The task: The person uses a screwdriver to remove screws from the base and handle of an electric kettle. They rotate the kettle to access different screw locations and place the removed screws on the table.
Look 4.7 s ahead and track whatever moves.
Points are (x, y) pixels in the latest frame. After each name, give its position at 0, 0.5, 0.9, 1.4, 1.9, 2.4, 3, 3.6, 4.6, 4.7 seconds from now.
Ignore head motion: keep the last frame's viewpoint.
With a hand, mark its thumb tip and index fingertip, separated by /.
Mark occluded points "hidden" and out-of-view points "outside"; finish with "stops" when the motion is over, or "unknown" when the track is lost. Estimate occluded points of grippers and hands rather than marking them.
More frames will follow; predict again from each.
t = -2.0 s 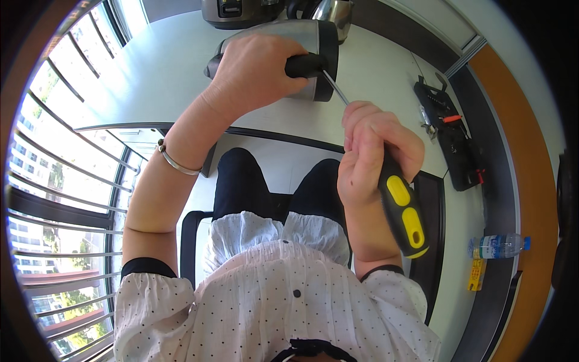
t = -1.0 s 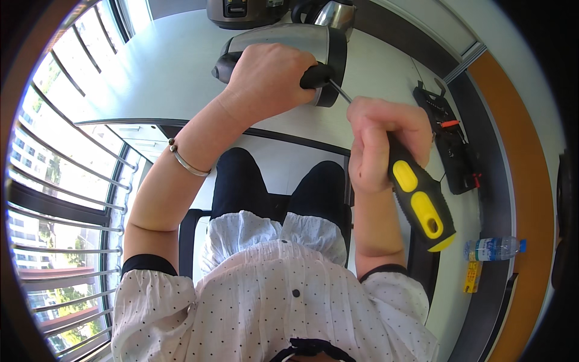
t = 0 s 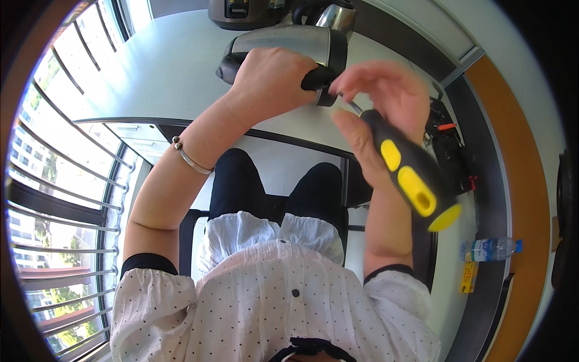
black and yellow screwdriver: (393, 152) (357, 177) (349, 184) (368, 190) (360, 186) (347, 182) (344, 175) (355, 163) (371, 140) (368, 139)
left hand: (308, 87)/(301, 80) (303, 90)/(307, 71) (301, 92)/(305, 72) (298, 92)/(303, 68) (295, 90)/(292, 66) (286, 91)/(269, 77) (264, 75)/(246, 87) (255, 62)/(253, 66) (282, 85)/(255, 49) (286, 88)/(254, 47)
right hand: (328, 113)/(358, 75) (324, 148)/(353, 130) (335, 162)/(337, 134) (335, 169)/(344, 160) (335, 161)/(342, 158) (324, 160)/(330, 157) (323, 157)/(330, 155) (335, 149)/(340, 147) (356, 126)/(361, 123) (352, 126)/(359, 122)

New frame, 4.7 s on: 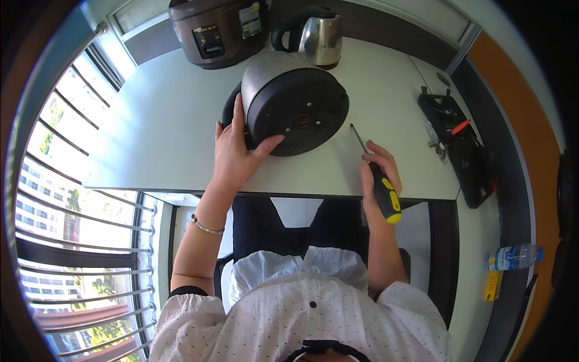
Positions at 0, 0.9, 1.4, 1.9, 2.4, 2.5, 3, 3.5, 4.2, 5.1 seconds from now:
black and yellow screwdriver: (378, 176) (360, 202) (359, 199) (348, 201) (351, 202) (352, 202) (356, 195) (378, 188) (355, 196) (370, 183)
left hand: (281, 138)/(238, 95) (278, 132)/(243, 91) (279, 133)/(244, 92) (278, 134)/(244, 92) (276, 133)/(244, 93) (277, 134)/(245, 94) (278, 134)/(248, 93) (278, 133)/(250, 90) (279, 132)/(249, 89) (317, 141)/(312, 149)
right hand: (360, 164)/(367, 158) (339, 197)/(352, 184) (340, 191)/(348, 180) (336, 196)/(335, 184) (336, 196)/(331, 188) (337, 195)/(334, 184) (333, 186)/(349, 172) (352, 164)/(370, 162) (338, 196)/(325, 177) (344, 177)/(347, 145)

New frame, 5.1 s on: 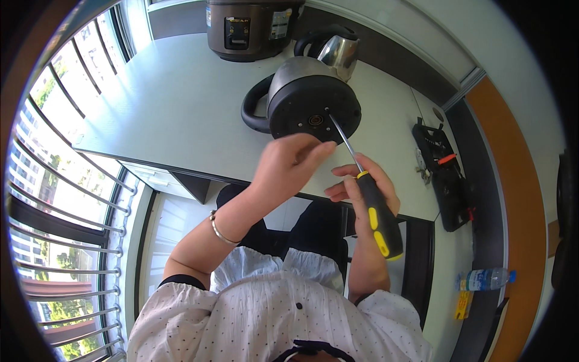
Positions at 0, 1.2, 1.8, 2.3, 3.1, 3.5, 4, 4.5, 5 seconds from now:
black and yellow screwdriver: (369, 188) (356, 193) (337, 180) (352, 193) (341, 190) stops
left hand: (328, 144)/(320, 151) (336, 128)/(338, 141) (341, 137)/(341, 146) (328, 128)/(323, 113) (299, 97)/(313, 73) (298, 96)/(312, 74) (298, 96)/(312, 73) (298, 96)/(312, 72) (298, 94)/(297, 73)
right hand: (347, 180)/(354, 152) (375, 200)/(353, 171) (334, 204)/(343, 169) (342, 219)/(351, 187) (332, 217)/(345, 185) (331, 216)/(344, 185) (330, 216)/(343, 185) (330, 216)/(345, 188) (329, 214)/(348, 187)

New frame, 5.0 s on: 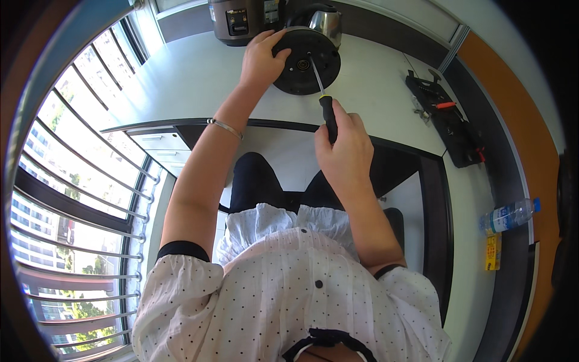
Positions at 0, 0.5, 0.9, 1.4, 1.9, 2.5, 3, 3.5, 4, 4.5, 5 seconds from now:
steel electric kettle with black base: (304, 60) (303, 59) (303, 59) (303, 59) (307, 62) (302, 68) stops
black and yellow screwdriver: (327, 106) (328, 103) (327, 105) (334, 111) (366, 123) (379, 142) (375, 150) (348, 144) stops
left hand: (287, 49)/(284, 35) (332, 75)/(328, 91) (327, 72)/(327, 85) (337, 74)/(340, 90) (303, 75)/(270, 54) (293, 86)/(260, 62) (287, 90)/(266, 65) (289, 89)/(270, 64) stops
right hand: (324, 128)/(336, 104) (322, 129)/(340, 97) (318, 128)/(346, 104) (325, 135)/(343, 115) (367, 139)/(381, 129) (380, 152)/(392, 142) (369, 168)/(381, 156) (340, 170)/(354, 159) stops

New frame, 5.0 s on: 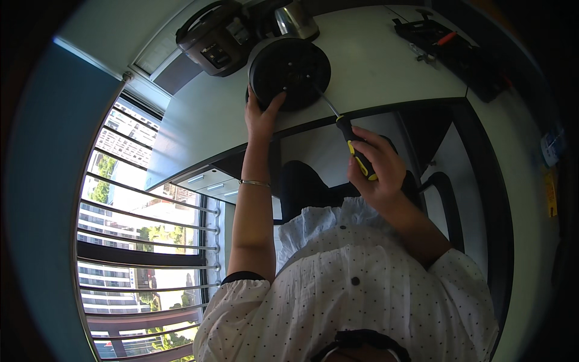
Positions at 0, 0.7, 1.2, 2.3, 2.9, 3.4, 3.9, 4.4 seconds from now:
black and yellow screwdriver: (346, 129) (346, 128) (344, 128) (361, 119) (362, 119) (362, 120) (359, 118) (352, 125)
right hand: (350, 158)/(357, 143) (351, 157)/(356, 143) (349, 157)/(355, 138) (379, 134)/(375, 114) (374, 139)/(375, 121) (368, 144)/(378, 128) (370, 144)/(373, 117) (364, 146)/(364, 131)

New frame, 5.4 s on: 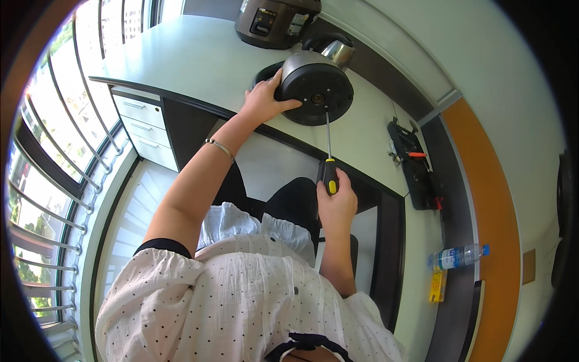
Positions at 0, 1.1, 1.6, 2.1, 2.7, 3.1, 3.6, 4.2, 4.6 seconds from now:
black and yellow screwdriver: (330, 164) (327, 168) (325, 168) (324, 169) (324, 183) (345, 193) (343, 195) (338, 192) (319, 183)
small silver screw: (327, 108) (325, 108) (325, 108) (323, 114) (323, 126) (344, 124) (366, 123) stops
left hand: (299, 107)/(281, 71) (299, 107)/(279, 71) (300, 106)/(280, 71) (305, 110)/(300, 84) (327, 125)/(324, 124) (335, 138)/(336, 136) (339, 136)/(342, 126) (337, 146)/(338, 140) (324, 153)/(322, 160)
right hand: (323, 179)/(335, 170) (326, 178)/(327, 167) (325, 178)/(325, 167) (324, 180)/(324, 169) (324, 199)/(326, 185) (342, 204)/(344, 195) (340, 205)/(342, 196) (335, 204)/(338, 193) (317, 199)/(322, 185)

